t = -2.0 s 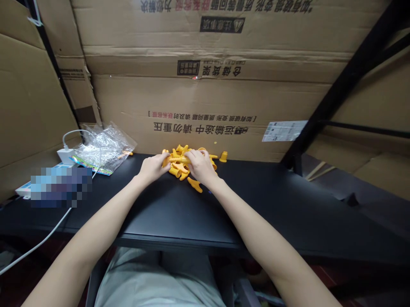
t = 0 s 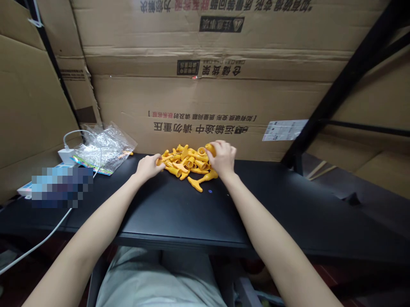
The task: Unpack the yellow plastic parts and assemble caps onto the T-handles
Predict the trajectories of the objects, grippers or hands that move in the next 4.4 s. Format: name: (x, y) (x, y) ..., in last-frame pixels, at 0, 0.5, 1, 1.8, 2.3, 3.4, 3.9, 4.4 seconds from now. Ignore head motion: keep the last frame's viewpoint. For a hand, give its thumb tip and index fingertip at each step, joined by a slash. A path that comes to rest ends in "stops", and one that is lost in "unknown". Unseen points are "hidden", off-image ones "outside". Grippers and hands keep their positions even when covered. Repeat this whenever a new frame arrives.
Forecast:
yellow T-handle corkscrew: (158, 161) (142, 156) (136, 154) stops
yellow plastic cap: (210, 148) (242, 163) (228, 155) stops
crumpled clear plastic bags: (102, 149) (102, 149) (102, 149) (104, 150) hidden (97, 148) stops
left hand: (162, 164)/(161, 160) (143, 160)/(145, 158) (137, 158)/(140, 152) (136, 161)/(142, 157) unknown
right hand: (208, 150)/(209, 146) (240, 165)/(244, 162) (228, 164)/(227, 162) stops

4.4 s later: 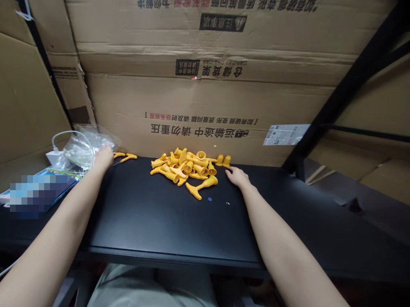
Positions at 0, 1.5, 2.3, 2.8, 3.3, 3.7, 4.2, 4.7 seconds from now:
yellow T-handle corkscrew: (195, 191) (195, 191) (195, 191) (195, 191) (182, 172) (167, 158) (164, 164) (164, 166)
yellow plastic cap: (211, 182) (211, 182) (209, 181) (209, 182) (201, 169) (186, 162) (179, 166) (179, 168)
left hand: (113, 154)/(110, 148) (117, 151)/(106, 145) (116, 156)/(118, 150) (111, 151)/(101, 149) (138, 148)/(136, 143) (168, 166)/(169, 158) (163, 169)/(165, 160) (165, 171)/(166, 163)
right hand: (226, 170)/(225, 167) (220, 160)/(219, 162) (213, 188)/(205, 180) (212, 189)/(205, 180) (199, 175)/(197, 168) (187, 166)/(185, 161) (180, 170)/(178, 165) (181, 169)/(177, 165)

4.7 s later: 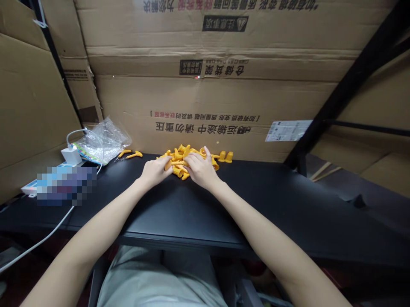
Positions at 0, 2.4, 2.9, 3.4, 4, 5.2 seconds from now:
yellow T-handle corkscrew: (169, 162) (128, 153) stops
yellow plastic cap: (183, 163) (241, 152) (239, 164) (239, 158) stops
left hand: (170, 166)/(171, 159) (131, 160)/(134, 158) (134, 140)/(135, 139) (142, 155)/(144, 154) (162, 170)/(167, 166) (164, 162)/(168, 152)
right hand: (185, 164)/(181, 161) (237, 150)/(240, 149) (239, 167)/(241, 165) (231, 165)/(232, 162) (231, 155)/(229, 153) (183, 162)/(182, 160)

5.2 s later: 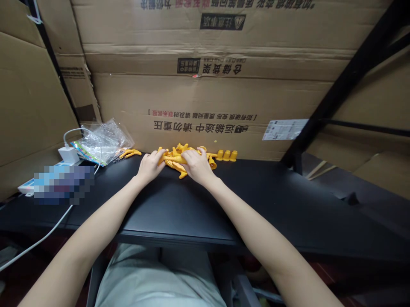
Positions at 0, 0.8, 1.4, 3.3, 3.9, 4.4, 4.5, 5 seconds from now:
yellow T-handle corkscrew: (163, 156) (164, 162) (157, 159) (134, 150) stops
yellow plastic cap: (180, 159) (180, 166) (208, 149) (221, 158) stops
left hand: (162, 161)/(166, 151) (163, 167)/(167, 157) (156, 163)/(157, 158) (135, 159)/(137, 154) (155, 154)/(161, 152) (170, 167)/(173, 167) (166, 166)/(170, 166) (168, 163)/(174, 149)
right hand: (181, 161)/(180, 159) (177, 167)/(177, 163) (205, 148)/(207, 144) (220, 166)/(217, 164) (221, 163)/(218, 161) (199, 159)/(199, 155) (199, 159)/(199, 154) (195, 157)/(193, 153)

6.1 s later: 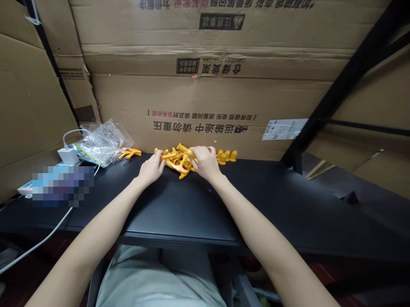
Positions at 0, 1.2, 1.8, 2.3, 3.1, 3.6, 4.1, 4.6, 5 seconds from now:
yellow T-handle corkscrew: (161, 154) (137, 154) (135, 144) (138, 149) (144, 150) stops
yellow plastic cap: (190, 153) (233, 160) (227, 160) stops
left hand: (165, 160)/(164, 155) (145, 158)/(145, 151) (140, 154)/(142, 146) (137, 159)/(142, 153) (141, 160)/(147, 154) (144, 157)/(144, 155) (143, 146)/(146, 143) (149, 150)/(152, 146) (167, 159)/(172, 147)
right hand: (191, 156)/(189, 151) (229, 166)/(228, 166) (225, 167)/(223, 163) (225, 166)/(223, 163) (225, 167)/(222, 163) (226, 165)/(224, 163) (206, 158)/(207, 152) (199, 157)/(197, 153) (182, 164)/(172, 158)

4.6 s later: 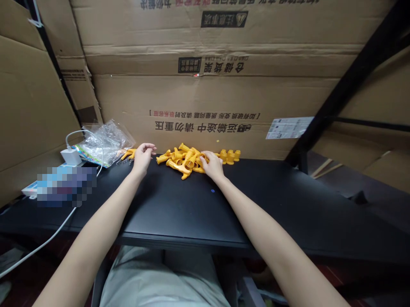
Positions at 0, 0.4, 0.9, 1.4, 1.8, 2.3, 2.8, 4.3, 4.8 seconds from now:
yellow T-handle corkscrew: hidden (175, 143) (162, 153) (159, 151) (160, 151) (164, 156) (164, 157) (153, 153) (143, 142)
yellow plastic cap: hidden (179, 156) (176, 160) (179, 159) (179, 158) (183, 161) (188, 157) (239, 161) (241, 160)
left hand: (151, 150)/(154, 147) (169, 160)/(174, 147) (161, 158)/(165, 149) (158, 154)/(163, 145) (159, 156)/(162, 147) (164, 161)/(167, 152) (167, 163)/(168, 153) (154, 158)/(159, 154) (150, 155)/(152, 144)
right hand: (202, 157)/(199, 153) (185, 164)/(174, 158) (184, 165)/(170, 165) (182, 159)/(179, 164) (180, 163)/(179, 158) (184, 164)/(181, 158) (193, 162)/(188, 157) (236, 166)/(237, 165) (231, 168)/(234, 164)

